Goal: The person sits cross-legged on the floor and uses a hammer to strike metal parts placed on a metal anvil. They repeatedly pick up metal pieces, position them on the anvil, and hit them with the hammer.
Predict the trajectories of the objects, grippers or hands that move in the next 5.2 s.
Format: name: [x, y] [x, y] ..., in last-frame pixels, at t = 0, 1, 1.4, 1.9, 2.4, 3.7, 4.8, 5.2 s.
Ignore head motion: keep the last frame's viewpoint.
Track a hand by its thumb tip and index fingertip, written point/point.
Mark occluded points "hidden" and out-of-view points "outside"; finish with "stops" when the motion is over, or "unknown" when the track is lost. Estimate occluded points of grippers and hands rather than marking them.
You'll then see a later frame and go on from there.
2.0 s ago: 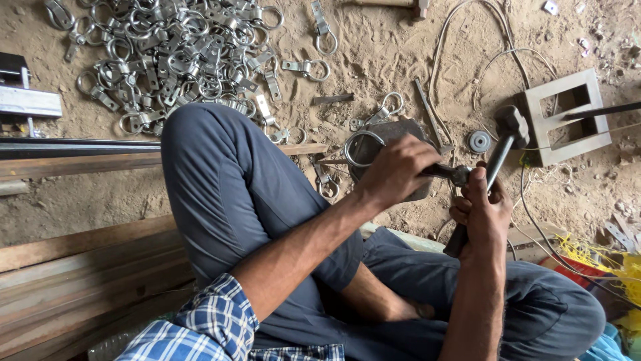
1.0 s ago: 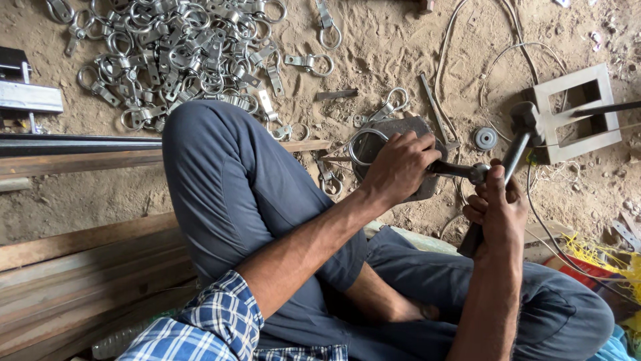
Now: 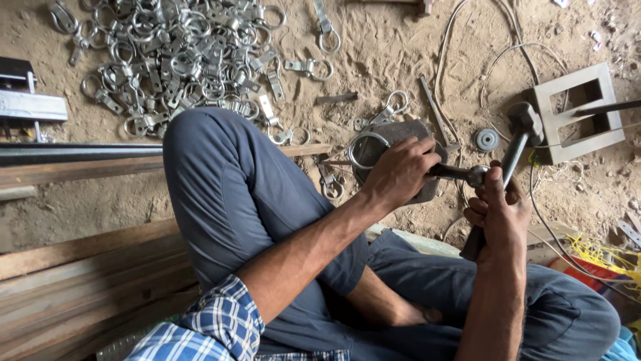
steel-handled sledge hammer: [513, 157] [550, 223] [494, 227] [451, 241] [409, 225] [403, 234] stops
round-headed steel chisel: [459, 172] [450, 173] [451, 173] [419, 167] [419, 106] [431, 117] [414, 119] [410, 117]
steel ring with strap bracket: [377, 151] [399, 163] stops
left hand: [429, 172]/[433, 165] [450, 186]/[458, 167] [443, 184]/[456, 163] [439, 176]/[434, 164] [419, 105]/[424, 112] [430, 107]/[428, 131] [417, 112]/[417, 134] [412, 119]/[419, 125]
right hand: [494, 169]/[488, 171] [533, 257]/[508, 250] [469, 264]/[452, 274] [460, 268]/[436, 269] [402, 260]/[417, 252] [435, 201]/[492, 185] [450, 204]/[535, 209] [461, 213]/[498, 202]

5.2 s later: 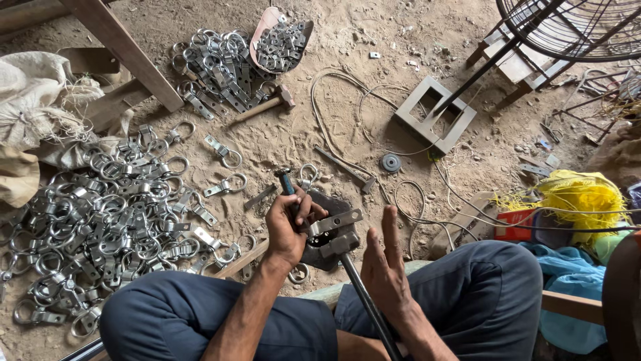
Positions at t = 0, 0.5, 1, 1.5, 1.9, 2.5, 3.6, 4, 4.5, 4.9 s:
round-headed steel chisel: [289, 195] [288, 194] [288, 194] [287, 193] [315, 187] [361, 227] [374, 232] [362, 226] [350, 225] [341, 223]
steel ring with strap bracket: [322, 226] [322, 226] [322, 226] [322, 226] [322, 226] [322, 226] [322, 226] [312, 226] [321, 226] [308, 228]
left hand: [292, 195]/[300, 196] [290, 194]/[297, 199] [290, 194]/[297, 199] [289, 195]/[296, 200] [321, 202]/[326, 196] [363, 238]/[359, 220] [274, 211]/[283, 195] [310, 230]/[307, 218] [323, 235]/[321, 210] [322, 235]/[321, 218]
right hand: [369, 241]/[371, 227] [371, 245]/[368, 222] [368, 252]/[366, 218] [373, 223]/[430, 199] [348, 235]/[380, 197] [361, 235]/[368, 220] [376, 235]/[384, 223] [366, 230]/[372, 219] [355, 232]/[356, 215] [345, 232]/[341, 204]

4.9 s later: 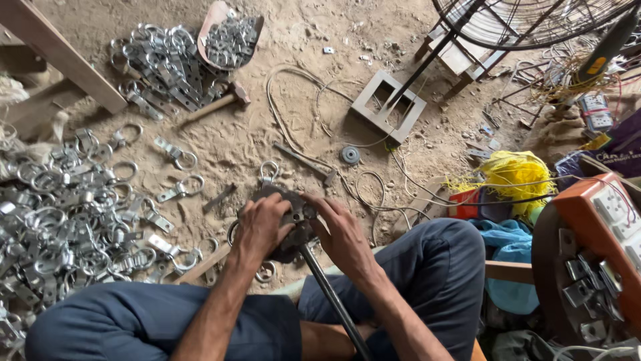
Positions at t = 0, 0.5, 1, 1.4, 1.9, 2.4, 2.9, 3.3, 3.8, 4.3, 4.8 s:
steel-handled sledge hammer: [319, 275] [319, 275] [319, 275] [319, 275] [319, 275] [319, 275] [322, 271] [347, 271] [357, 229] [336, 231] [329, 235]
steel ring with strap bracket: [275, 221] [256, 232] [256, 233] [249, 236] [251, 231] [243, 234] [243, 234] [243, 234] [243, 234] [251, 228] [254, 226]
left hand: [291, 228]/[289, 212] [293, 222]/[287, 208] [296, 216]/[289, 205] [305, 211]/[294, 198] [319, 203]/[302, 197] [317, 206]/[314, 208] [314, 209]/[315, 201] [314, 211]/[310, 207] [311, 213]/[312, 203] [310, 221]/[299, 200] [311, 211]/[299, 203]
right hand: [312, 221]/[306, 193] [321, 213]/[326, 195] [314, 212]/[317, 193] [314, 211]/[315, 194] [312, 212]/[311, 193] [306, 212]/[306, 194] [305, 295]/[325, 269] [349, 289]/[335, 283] [350, 253]/[344, 240] [324, 252]/[325, 241] [317, 258]/[320, 245]

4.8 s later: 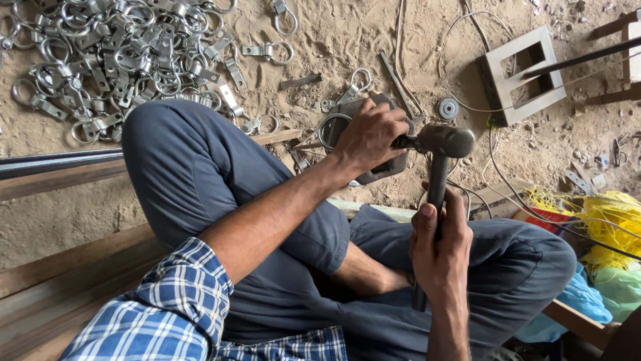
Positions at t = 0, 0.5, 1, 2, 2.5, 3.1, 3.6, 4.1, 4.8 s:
steel-handled sledge hammer: [437, 185] [445, 185] [451, 190] [439, 204] [524, 299] [500, 291] [490, 290] [479, 281] [482, 281]
round-headed steel chisel: [409, 142] [413, 144] [413, 143] [407, 147] [398, 106] [388, 133] [391, 137] [406, 141] [397, 143]
left hand: [408, 148]/[402, 133] [412, 153]/[416, 132] [416, 154]/[413, 141] [417, 153]/[420, 137] [414, 125]/[402, 120] [408, 148]/[408, 133] [408, 146]/[409, 130] [405, 151]/[415, 133] [398, 150]/[407, 132]
right hand: [427, 202]/[425, 189] [435, 203]/[432, 185] [443, 204]/[435, 199] [486, 274]/[456, 266] [509, 306]/[478, 298] [502, 306]/[475, 302] [493, 311]/[464, 308] [486, 307]/[459, 298] [478, 307]/[473, 296]

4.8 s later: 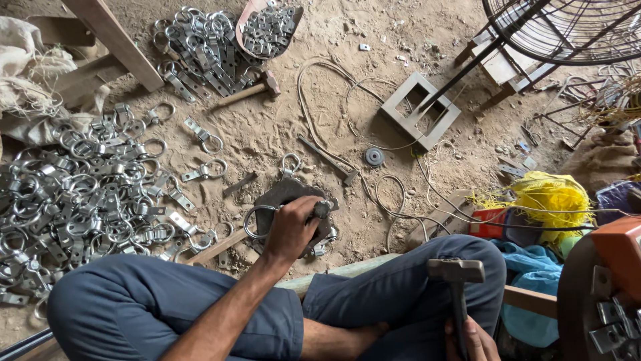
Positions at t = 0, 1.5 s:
round-headed steel chisel: [317, 212] [298, 202]
right hand: [469, 328]/[461, 317] [482, 317]/[456, 326]

